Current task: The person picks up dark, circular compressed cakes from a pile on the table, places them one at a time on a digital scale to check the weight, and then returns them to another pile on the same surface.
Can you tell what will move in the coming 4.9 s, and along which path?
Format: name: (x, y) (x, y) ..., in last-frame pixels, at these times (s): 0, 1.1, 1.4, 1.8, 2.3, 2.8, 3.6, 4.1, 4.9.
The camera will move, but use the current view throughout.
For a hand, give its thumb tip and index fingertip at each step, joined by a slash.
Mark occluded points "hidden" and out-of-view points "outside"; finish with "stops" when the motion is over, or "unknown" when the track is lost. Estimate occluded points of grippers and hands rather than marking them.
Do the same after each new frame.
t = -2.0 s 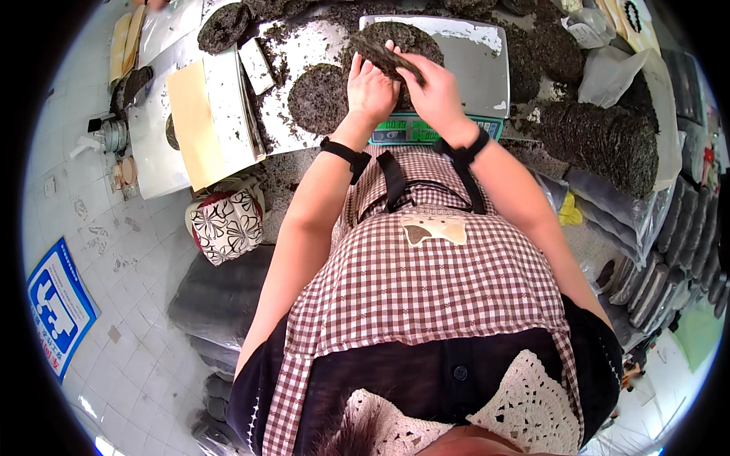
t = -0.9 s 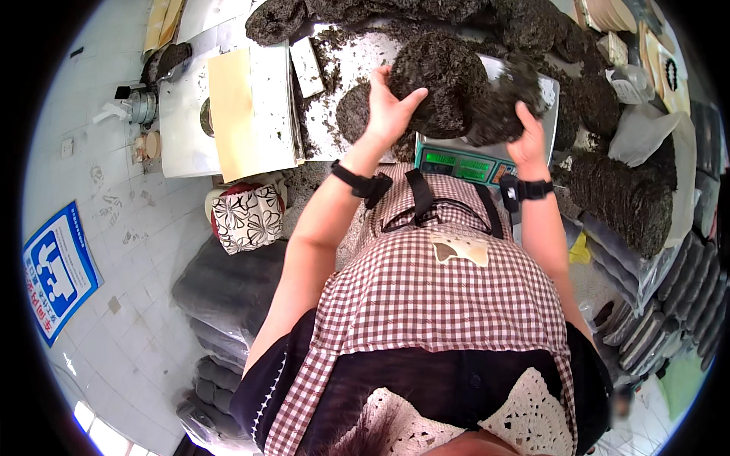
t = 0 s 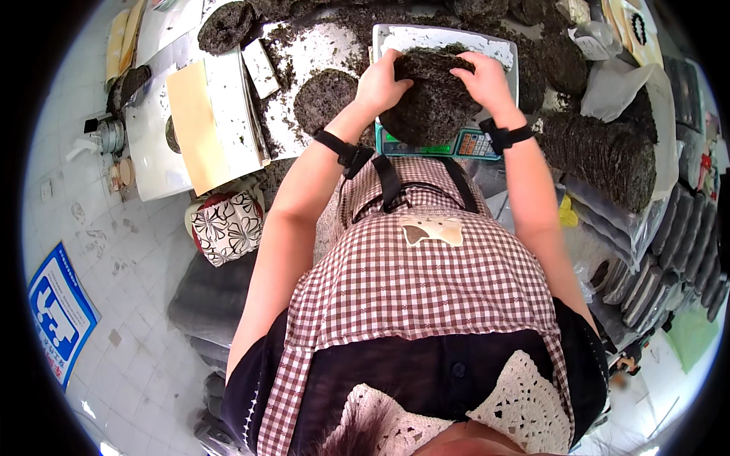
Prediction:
dark round seaweed cake: (427, 100) (386, 60) (238, 18) hidden hidden hidden hidden hidden hidden
torn dark seaweed sheet: (443, 68) (476, 95) (507, 124) (516, 119) (479, 127) (516, 103) (438, 66) (532, 107) (439, 100)
dark round seaweed cake: (326, 101) (326, 101) (326, 101) (326, 101) (323, 104) (267, 89) (395, 72) stops
left hand: (412, 84)/(396, 56) (371, 58)/(337, 50) (214, 31)/(204, 47) (342, 111)/(311, 86) (348, 134)/(330, 98) (269, 110)/(266, 107) (358, 103)/(351, 102) (348, 102)/(347, 103) (436, 80)/(431, 63)
right hand: (450, 70)/(459, 60) (489, 86)/(476, 77) (526, 121)/(517, 106) (529, 115)/(517, 103) (492, 124)/(484, 113) (527, 108)/(522, 94) (448, 61)/(445, 49) (546, 107)/(539, 93) (435, 96)/(433, 81)

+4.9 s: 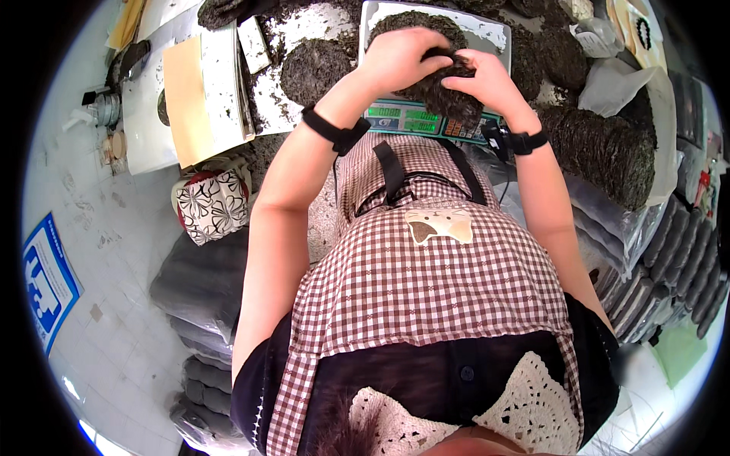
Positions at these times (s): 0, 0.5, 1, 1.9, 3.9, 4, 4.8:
torn dark seaweed sheet: (448, 87) (513, 70) (492, 79) hidden hidden hidden hidden
dark round seaweed cake: (417, 43) (420, 58) (421, 61) (459, 8) (440, 59) (440, 59) outside
left hand: (448, 65)/(445, 47) (413, 30)/(402, 17) (403, 31)/(399, 5) (340, 25)/(331, 13) (315, 77)/(300, 73) (317, 71)/(302, 66) outside/(246, 14)
right hand: (445, 82)/(444, 66) (526, 63)/(513, 57) (504, 73)/(503, 67) (506, 12)/(495, 8) (526, 126)/(534, 127) (522, 119)/(529, 122) (460, 54)/(474, 41)

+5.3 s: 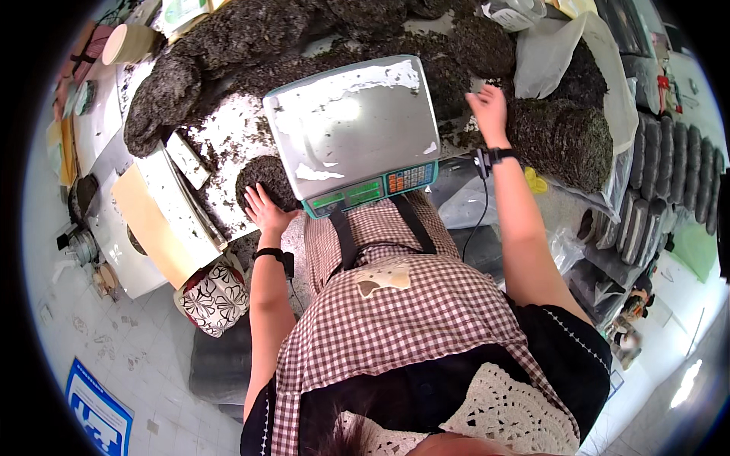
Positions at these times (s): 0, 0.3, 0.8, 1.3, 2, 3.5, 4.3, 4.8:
dark round seaweed cake: (267, 186) (248, 183) (215, 181) (316, 126) (313, 125) (135, 123) hidden hidden
torn dark seaweed sheet: (449, 88) (446, 84) (441, 78) (433, 81) (396, 72) (449, 117) (629, 179) (589, 138)
left hand: (294, 208)/(252, 182) (275, 210)/(250, 183) (198, 216)/(201, 205) (274, 139)/(253, 131) (304, 127)/(293, 103) (127, 142)/(132, 150) (508, 83)/(501, 66) (540, 84)/(523, 73)
right hand: (465, 96)/(480, 85) (429, 121)/(431, 78) (453, 97)/(449, 77) (457, 85)/(448, 75) (402, 86)/(404, 83) (463, 131)/(459, 113) (631, 185)/(629, 171) (596, 145)/(590, 135)

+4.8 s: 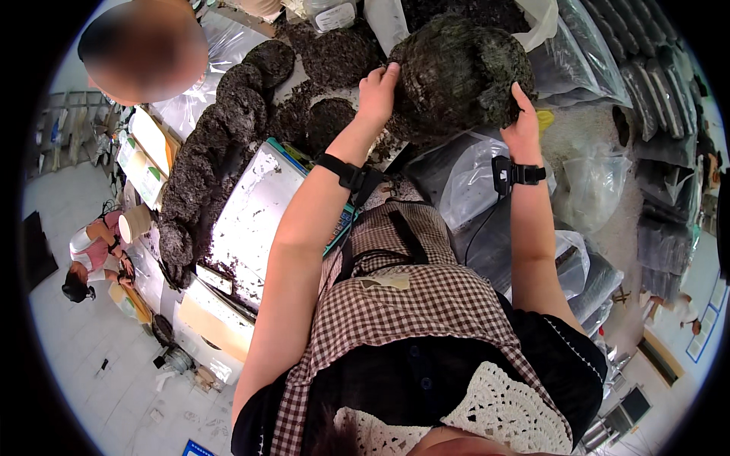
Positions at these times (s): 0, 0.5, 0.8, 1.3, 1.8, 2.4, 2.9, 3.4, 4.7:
torn dark seaweed sheet: (503, 80) (509, 87) (467, 123) (329, 90) (337, 118) (306, 165) (309, 180) (272, 201) (290, 205)
dark round seaweed cake: (443, 71) (451, 79) (376, 125) (238, 306) (259, 280) (253, 282) (223, 307) (243, 265) (254, 245)
stack of dark seaweed cakes: (433, 91) (446, 97) (389, 141) (238, 315) (246, 302) stops
left hand: (396, 70)/(383, 67) (443, 81)/(404, 59) (357, 169)/(301, 124) (244, 328)/(245, 312) (285, 289)/(263, 289) (285, 278)/(257, 278) (228, 322)/(226, 312) (244, 233)/(233, 223) (269, 240)/(251, 244)
right hand: (515, 85)/(505, 73) (522, 95)/(518, 83) (473, 130)/(469, 100) (344, 115)/(340, 100) (352, 139)/(346, 123) (334, 153)/(324, 149) (329, 169)/(325, 155) (287, 195)/(277, 179) (303, 203)/(306, 184)

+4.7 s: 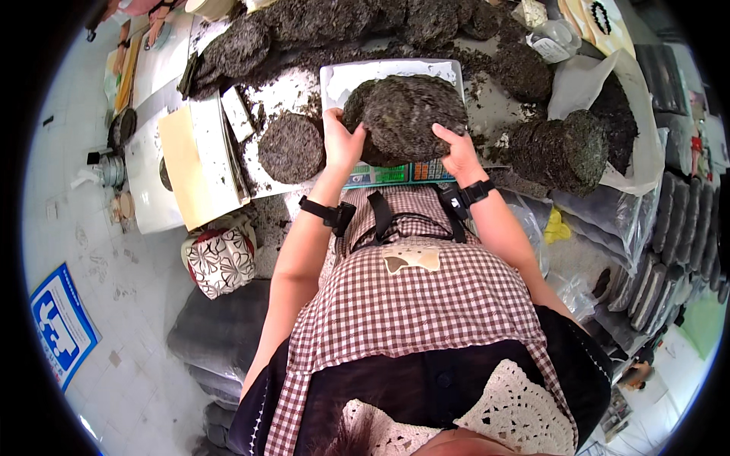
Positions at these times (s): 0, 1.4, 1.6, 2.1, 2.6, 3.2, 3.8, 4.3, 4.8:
torn dark seaweed sheet: (415, 116) (479, 117) (466, 113) (366, 102) (477, 86) (405, 101) (481, 116) (478, 121) (461, 118)
dark round seaweed cake: (292, 148) (265, 119) (363, 143) (363, 143) (372, 128) (362, 122) (248, 47) hidden hidden
left hand: (365, 124)/(342, 112) (270, 155)/(267, 142) (363, 154)/(358, 135) (338, 78)/(326, 76) (350, 92)/(342, 86) (346, 115)/(321, 116) (249, 45)/(236, 60) (332, 174)/(305, 137) (323, 161)/(297, 135)
right hand: (437, 126)/(441, 115) (498, 130)/(490, 118) (490, 125)/(488, 108) (382, 106)/(392, 85) (490, 97)/(494, 84) (419, 104)/(412, 101) (501, 122)/(490, 107) (501, 135)/(489, 119) (486, 126)/(472, 117)

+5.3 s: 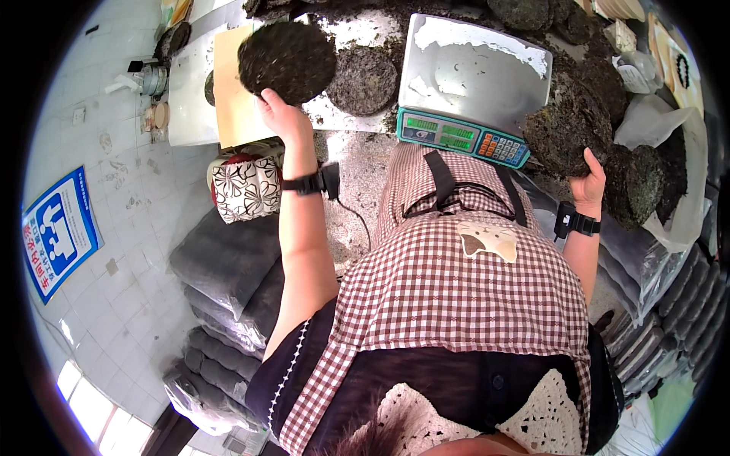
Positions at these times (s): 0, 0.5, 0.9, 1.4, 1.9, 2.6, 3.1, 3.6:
torn dark seaweed sheet: (568, 130) (503, 72) (486, 67) (568, 79) (496, 82) (492, 84) (559, 86) (484, 83)
dark round seaweed cake: (286, 63) (467, 85) (467, 85) (467, 85) (456, 77) (449, 104) (462, 80) (457, 79)
left hand: (276, 91)/(279, 82) (468, 65)/(455, 52) (458, 47)/(444, 39) (422, 57)/(388, 41) (452, 86)/(399, 55) (492, 66)/(483, 29) (460, 53)/(441, 41) (449, 80)/(411, 53)
right hand: (586, 145)/(578, 130) (520, 84)/(521, 66) (506, 59)/(500, 50) (570, 89)/(565, 77) (517, 88)/(505, 83) (488, 80)/(493, 65) (564, 88)/(565, 77) (502, 89)/(501, 81)

